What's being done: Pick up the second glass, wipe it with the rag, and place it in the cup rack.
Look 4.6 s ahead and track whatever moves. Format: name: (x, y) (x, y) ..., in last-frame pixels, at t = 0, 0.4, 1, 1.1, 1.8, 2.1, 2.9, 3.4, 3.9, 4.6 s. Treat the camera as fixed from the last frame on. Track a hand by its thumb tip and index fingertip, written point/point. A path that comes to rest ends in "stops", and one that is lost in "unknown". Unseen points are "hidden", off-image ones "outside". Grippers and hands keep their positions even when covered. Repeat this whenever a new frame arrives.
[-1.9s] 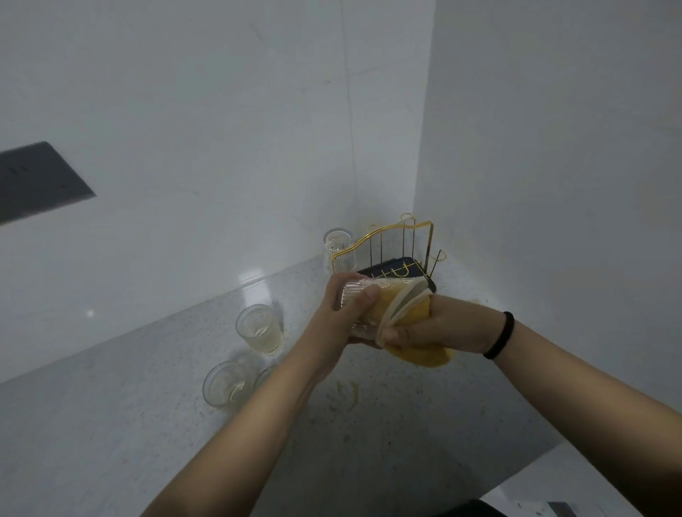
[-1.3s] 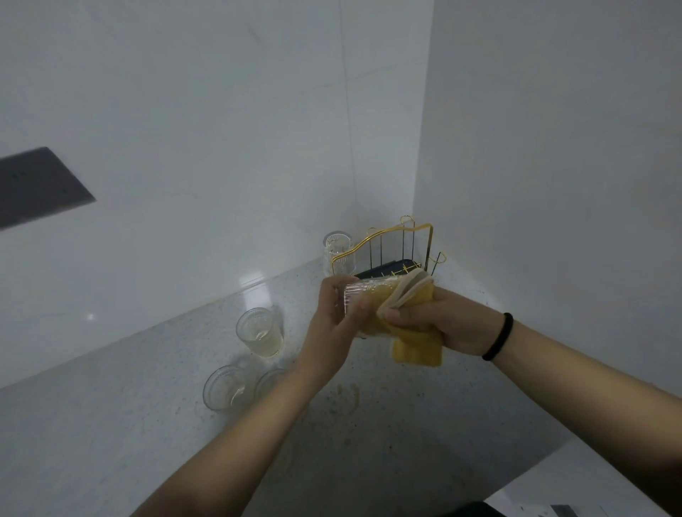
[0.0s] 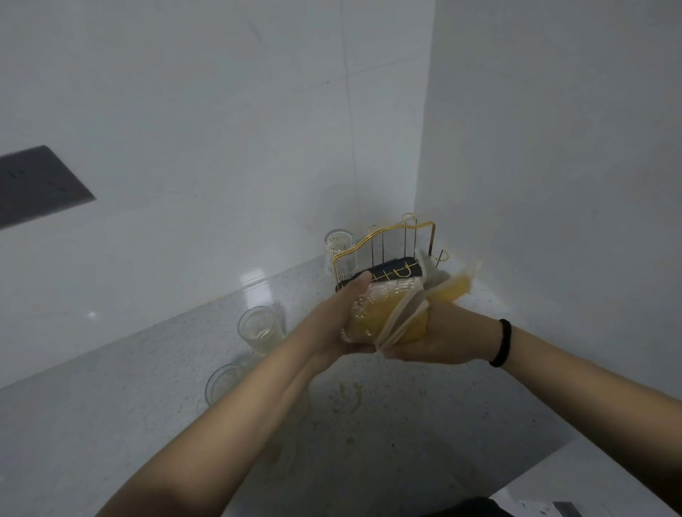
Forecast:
yellow cleaning rag: (408, 309) (412, 319) (411, 317) (417, 302) (416, 298) (420, 270) (416, 271) (410, 281) (417, 277) (426, 271)
clear embossed glass: (378, 312) (378, 310) (378, 322) (376, 321) (383, 332) (370, 317) (364, 268) (364, 266) (390, 322) (390, 293)
left hand: (371, 272)/(384, 292) (368, 285)/(374, 288) (372, 277)/(388, 305) (366, 278)/(388, 306) (384, 309)/(410, 309) (379, 288)/(394, 290) (371, 247)/(398, 255) (373, 245)/(414, 263) (419, 298)/(423, 290) (373, 277)/(411, 290)
right hand: (378, 346)/(369, 335) (383, 343)/(368, 326) (383, 355)/(371, 341) (383, 351)/(373, 341) (404, 326)/(381, 313) (427, 237)/(402, 241) (430, 248)/(391, 251) (414, 257)/(383, 262) (422, 237)/(402, 254) (437, 224)/(434, 264)

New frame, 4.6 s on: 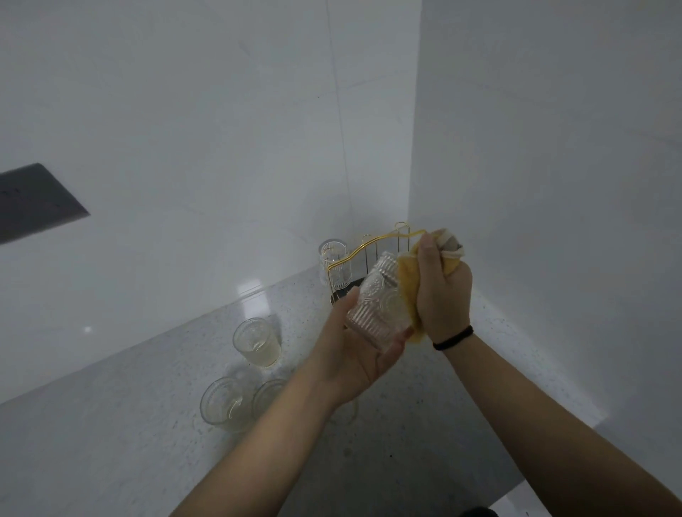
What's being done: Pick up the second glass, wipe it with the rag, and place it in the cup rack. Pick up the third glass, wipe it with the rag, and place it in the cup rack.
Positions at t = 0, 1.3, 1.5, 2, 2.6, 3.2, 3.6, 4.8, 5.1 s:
yellow cleaning rag: (416, 279) (421, 280) (420, 275) (421, 276) (435, 269) (415, 250) (416, 249) (404, 275) (375, 328)
clear embossed glass: (382, 302) (388, 288) (387, 286) (389, 283) (374, 250) (368, 218) (372, 245) stops
left hand: (364, 287)/(402, 298) (368, 281)/(399, 287) (413, 314)/(371, 272) (413, 312)/(372, 271) (358, 246)/(361, 246) (385, 210)/(357, 193) (387, 240)/(361, 223) (348, 226)/(340, 228) (316, 306)/(312, 307)
right hand: (425, 234)/(423, 272) (423, 219)/(425, 259) (428, 217)/(427, 258) (424, 221)/(427, 262) (451, 209)/(443, 237) (416, 209)/(411, 233) (421, 213)/(413, 234) (411, 230)/(404, 254) (377, 275)/(371, 298)

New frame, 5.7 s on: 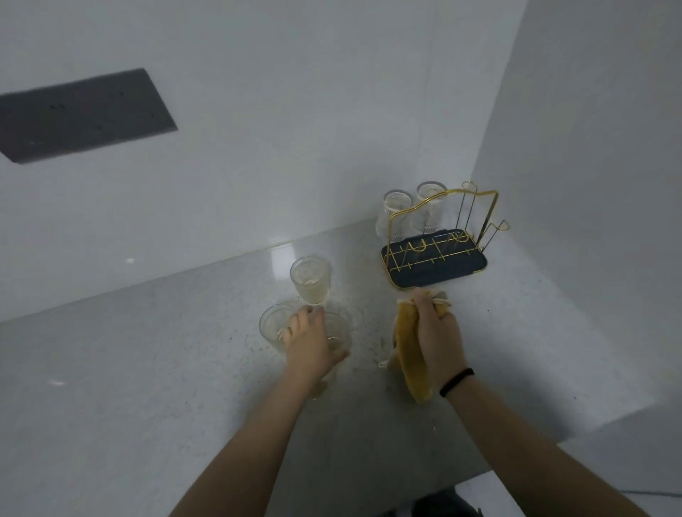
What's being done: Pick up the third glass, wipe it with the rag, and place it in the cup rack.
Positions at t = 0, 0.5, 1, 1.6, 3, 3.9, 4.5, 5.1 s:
yellow cleaning rag: (410, 346) (421, 333) (465, 253) (468, 254) (484, 246) (476, 257) (480, 262) (486, 253)
clear embossed glass: (329, 339) (357, 316) (435, 254) (452, 241) (465, 229) (454, 240) (466, 242) (462, 233)
left hand: (350, 346)/(321, 305) (371, 317)/(344, 271) (467, 224)/(435, 216) (461, 191)/(465, 207) (469, 177)/(474, 199) (481, 195)/(454, 220) (482, 203)/(478, 217) (462, 183)/(467, 205)
right hand: (418, 290)/(414, 321) (445, 280)/(425, 294) (469, 230)/(440, 228) (480, 190)/(439, 209) (504, 183)/(452, 197) (512, 190)/(452, 208) (503, 193)/(453, 207) (503, 184)/(450, 196)

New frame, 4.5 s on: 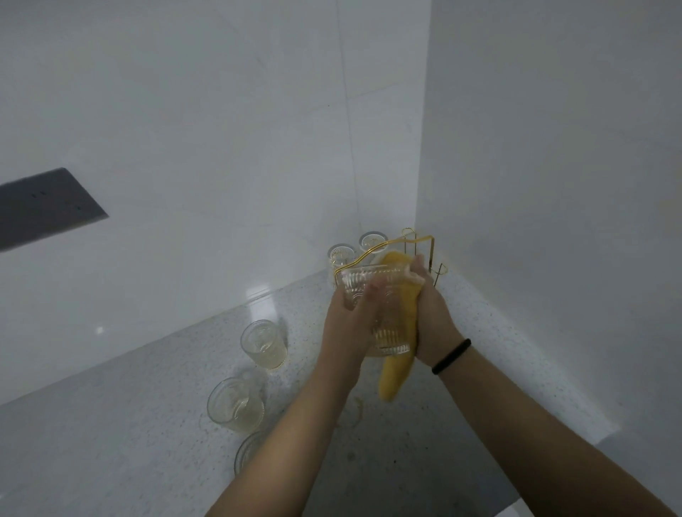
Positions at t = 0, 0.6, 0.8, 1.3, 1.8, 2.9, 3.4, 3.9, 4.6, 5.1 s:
yellow cleaning rag: (404, 322) (407, 313) (388, 312) (380, 306) (394, 318) (395, 292) (393, 288) (399, 317) (389, 319) (382, 322)
clear embossed glass: (380, 310) (376, 301) (363, 295) (356, 290) (366, 299) (353, 280) (362, 313) (368, 304) (364, 317) (362, 321)
left hand: (384, 274)/(394, 280) (364, 257)/(383, 268) (372, 259)/(370, 277) (367, 262)/(371, 283) (367, 270)/(386, 276) (364, 262)/(388, 271) (379, 291)/(381, 288) (357, 265)/(385, 279) (356, 285)/(378, 297) (351, 276)/(363, 305)
right hand: (415, 253)/(372, 271) (413, 245)/(366, 261) (401, 255)/(364, 266) (392, 259)/(361, 270) (400, 246)/(360, 264) (405, 260)/(370, 265) (415, 235)/(377, 263) (392, 240)/(388, 284) (360, 361)/(342, 336) (353, 364)/(337, 341)

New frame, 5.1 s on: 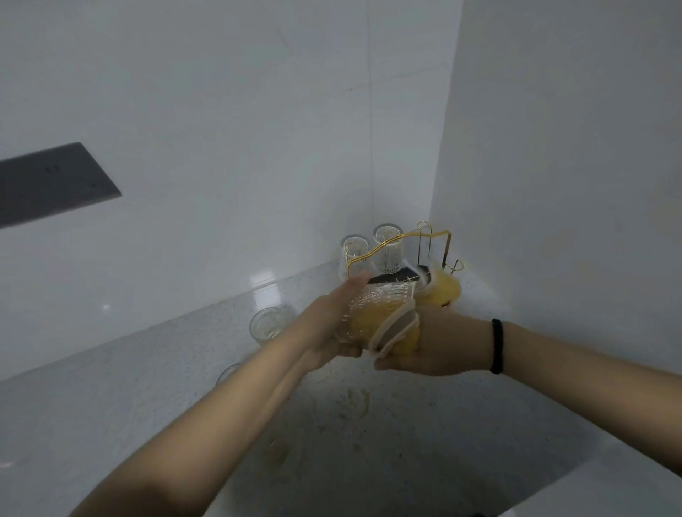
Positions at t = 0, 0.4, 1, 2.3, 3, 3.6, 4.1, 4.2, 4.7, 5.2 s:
yellow cleaning rag: (401, 318) (402, 315) (393, 312) (423, 297) (416, 295) (393, 307) (416, 268) (421, 277) (416, 284) (428, 266)
clear embossed glass: (379, 316) (375, 298) (379, 307) (376, 296) (378, 319) (353, 273) (363, 281) (373, 292) (386, 319) (396, 288)
left hand: (370, 269)/(381, 299) (363, 268)/(366, 272) (369, 260)/(378, 276) (371, 283)/(369, 271) (393, 300)/(412, 299) (361, 249)/(385, 258) (379, 263)/(406, 263) (386, 267)/(404, 266) (395, 280)/(414, 291) (378, 273)/(417, 288)
right hand: (369, 359)/(352, 334) (370, 329)/(352, 312) (367, 346)/(351, 330) (379, 308)/(365, 299) (388, 305)/(382, 287) (382, 289)/(380, 276) (435, 234)/(390, 249) (437, 228)/(393, 255) (413, 236)/(400, 272) (439, 223)/(424, 267)

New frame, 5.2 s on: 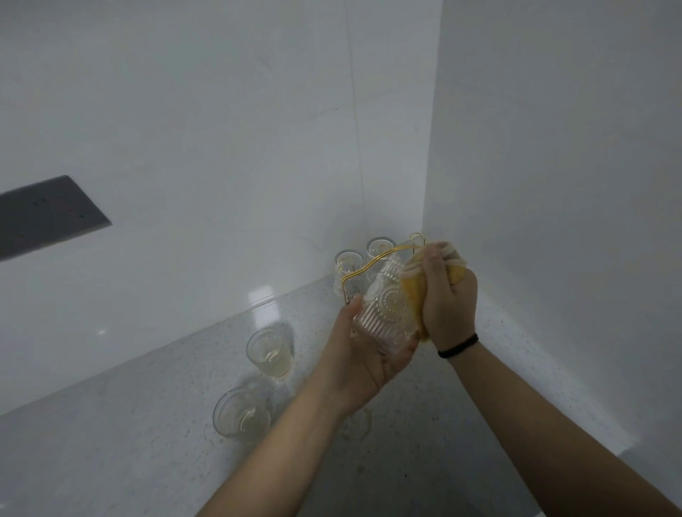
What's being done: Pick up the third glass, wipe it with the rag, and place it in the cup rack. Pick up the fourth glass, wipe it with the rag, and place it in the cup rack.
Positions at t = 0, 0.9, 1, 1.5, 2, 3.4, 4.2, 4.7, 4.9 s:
yellow cleaning rag: (420, 284) (442, 270) (448, 268) (461, 251) (474, 255) (476, 262) (412, 351) (362, 435) (355, 440)
clear embossed glass: (389, 306) (411, 293) (417, 288) (430, 271) (419, 234) (416, 249) stops
left hand: (370, 293)/(411, 305) (395, 277)/(428, 297) (410, 276)/(413, 284) (442, 263)/(423, 265) (414, 223)/(404, 235) (434, 224)/(408, 220) (340, 326)/(330, 324) (317, 498)/(296, 419) (297, 499)/(293, 429)
right hand: (428, 240)/(416, 284) (449, 226)/(441, 257) (457, 220)/(457, 255) (468, 209)/(467, 239) (502, 207)/(480, 234) (488, 229)/(481, 251) (416, 293)/(408, 318) (367, 362)/(364, 398) (359, 366)/(353, 401)

